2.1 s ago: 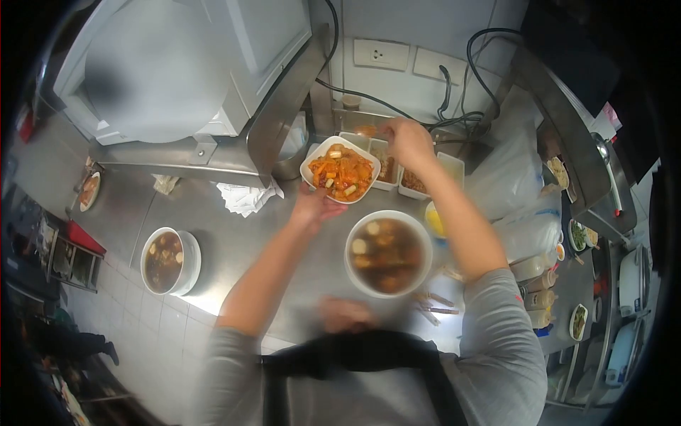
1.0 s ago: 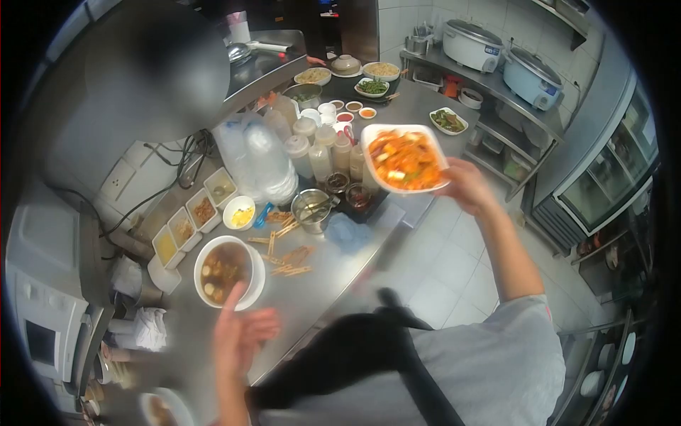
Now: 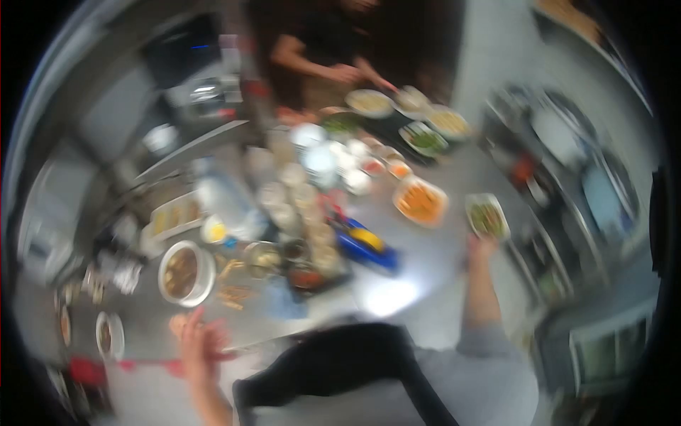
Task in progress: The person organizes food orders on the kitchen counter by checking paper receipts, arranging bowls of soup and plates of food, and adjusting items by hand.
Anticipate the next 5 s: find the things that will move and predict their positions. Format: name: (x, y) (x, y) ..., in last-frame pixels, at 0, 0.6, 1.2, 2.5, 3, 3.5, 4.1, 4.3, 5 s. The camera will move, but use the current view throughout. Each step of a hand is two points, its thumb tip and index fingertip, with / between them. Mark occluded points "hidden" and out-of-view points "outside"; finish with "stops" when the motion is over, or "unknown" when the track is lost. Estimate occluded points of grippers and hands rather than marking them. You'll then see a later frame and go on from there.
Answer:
white dish of green stir-fry: (486, 217) (464, 227) hidden hidden hidden hidden hidden hidden hidden
white paper receipt: hidden (112, 26) (112, 26) (112, 26) (117, 120) (133, 208) (137, 250) (140, 267) (137, 246)
left hand: (197, 328)/(200, 309) (176, 353)/(166, 352) (158, 392)/(156, 390) (172, 338)/(155, 329) (165, 338)/(147, 328) (82, 299)/(81, 287) (95, 310)/(85, 294) (99, 317)/(89, 302) (125, 367)/(114, 355)
right hand: (481, 232)/(481, 227) (533, 78)/(541, 66) (53, 151)/(47, 157) (45, 125)/(39, 124) (58, 218)/(45, 196) (89, 284)/(74, 263) (102, 300)/(87, 282) (104, 308)/(95, 292) (102, 271)/(101, 260)

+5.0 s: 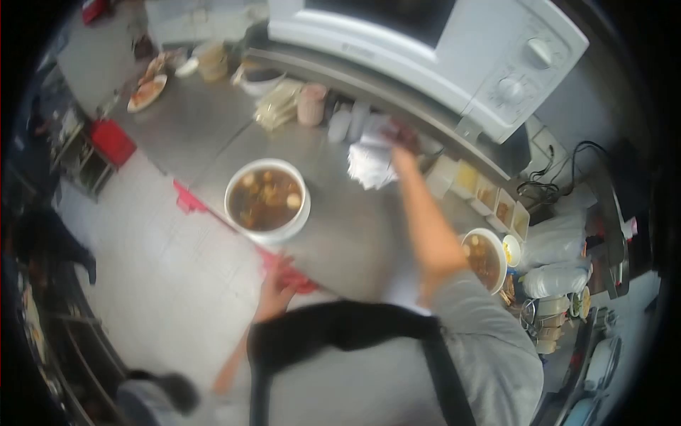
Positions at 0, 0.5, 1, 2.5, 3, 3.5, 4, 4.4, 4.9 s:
white soup bowl on a saucer: (266, 199) (266, 199) (269, 202) (380, 232) stops
white paper receipt: hidden hidden hidden hidden (392, 208) (374, 171) hidden hidden hidden
left hand: (296, 285)/(282, 250) (220, 194)/(234, 194) (223, 196)/(233, 190) (340, 229)/(332, 206) (388, 219)/(386, 187) (371, 164)/(371, 149) (338, 183)/(331, 156) (300, 215)/(291, 190) (297, 226)/(285, 201)
right hand: (380, 137)/(388, 123) (393, 216)/(388, 184) unknown

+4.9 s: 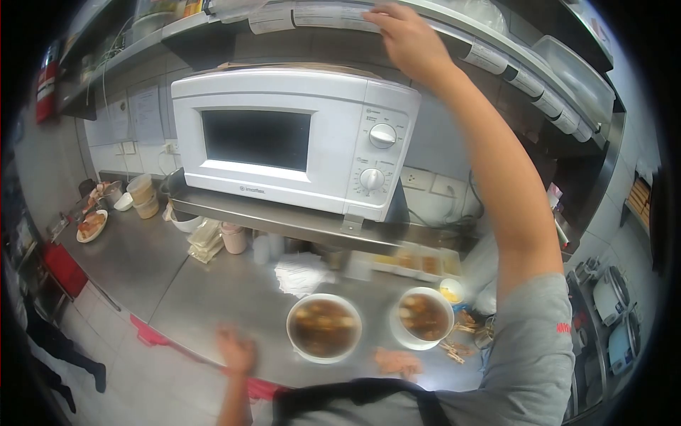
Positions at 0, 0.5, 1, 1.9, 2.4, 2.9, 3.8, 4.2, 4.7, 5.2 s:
white paper receipt: (479, 61) (495, 60) hidden hidden hidden hidden hidden hidden hidden hidden
white paper receipt: (360, 17) (423, 33) hidden hidden hidden hidden hidden hidden hidden hidden
wooden clothespin: hidden hidden hidden hidden hidden (401, 418) (457, 372) (455, 329) (448, 333) hidden
string of wooden clothespins: hidden hidden hidden hidden (367, 399) (369, 415) hidden hidden hidden hidden
left hand: (249, 342)/(233, 323) (250, 342)/(233, 324) (248, 342)/(234, 325) outside/(341, 421) (398, 407)/(395, 398) (406, 403)/(400, 409) (425, 380)/(424, 375) (405, 312)/(395, 307) (400, 316)/(391, 310) (390, 319)/(381, 314)
right hand: (385, 28)/(364, 14) (451, 46)/(431, 26) (459, 315)/(468, 307) (447, 390)/(444, 382) (460, 390)/(460, 385) outside/(401, 421) (470, 367)/(468, 366) (461, 325)/(460, 327) (453, 333)/(453, 333) (458, 346)/(461, 338)

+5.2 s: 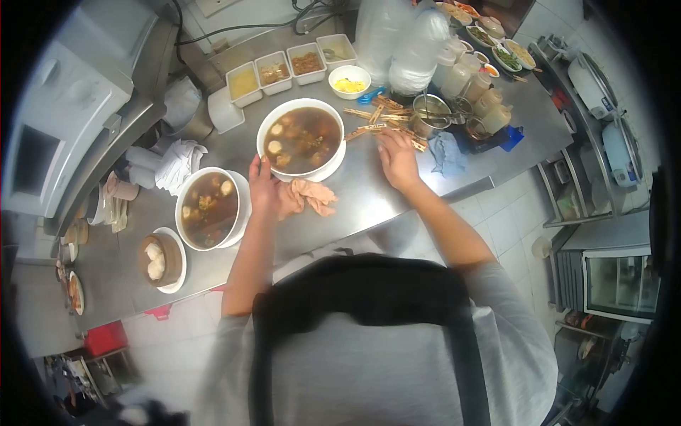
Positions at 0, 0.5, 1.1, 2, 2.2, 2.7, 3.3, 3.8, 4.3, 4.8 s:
white soup bowl on a saucer: (301, 140) (301, 140) (316, 136) (530, 214) (558, 191) (558, 130) (527, 108) stops
crumpled peach cloth: (306, 197) (306, 197) (306, 197) (306, 197) (306, 197) (306, 197) (306, 197) (306, 197) (347, 161) (401, 147)
left hand: (265, 158)/(261, 155) (251, 125)/(268, 130) (263, 133)/(271, 124) (514, 209)/(499, 196) (546, 186)/(534, 177) (548, 135)/(539, 128) (536, 117)/(523, 111) (449, 173)/(416, 170) (372, 165)/(353, 153) (429, 162)/(423, 146)
right hand: (380, 150)/(381, 138) (345, 131)/(342, 120) (370, 119)/(362, 112) (565, 203)/(551, 193) (583, 182)/(572, 175) (571, 119)/(560, 116) (533, 91)/(523, 91) (577, 76)/(565, 66) (513, 128)/(499, 105) (360, 106)/(346, 82)

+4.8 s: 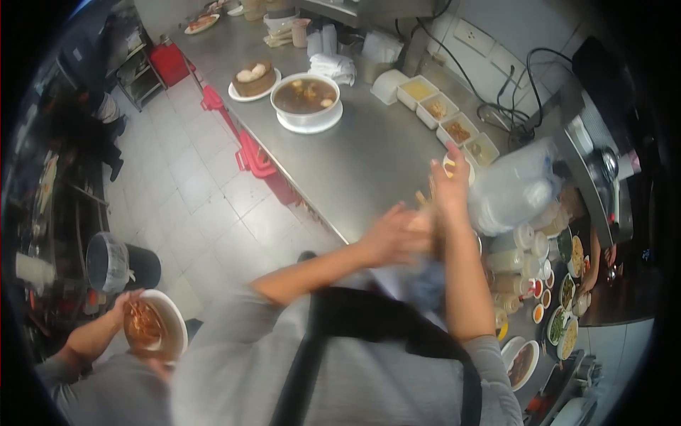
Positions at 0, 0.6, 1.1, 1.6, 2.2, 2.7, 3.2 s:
white soup bowl on a saucer: (306, 99) (307, 101) (315, 106) (388, 171) (478, 413) outside (530, 412)
left hand: (412, 247)/(424, 233) (271, 89)/(278, 87) (282, 91)/(285, 88) (336, 125)/(350, 121) (487, 409)/(494, 385) (518, 423)/(517, 418) (525, 408)/(524, 408)
right hand: (431, 164)/(445, 147) (340, 86)/(336, 94) (353, 98)/(349, 100) (452, 186)/(446, 179) outside outside (547, 421)/(546, 413)

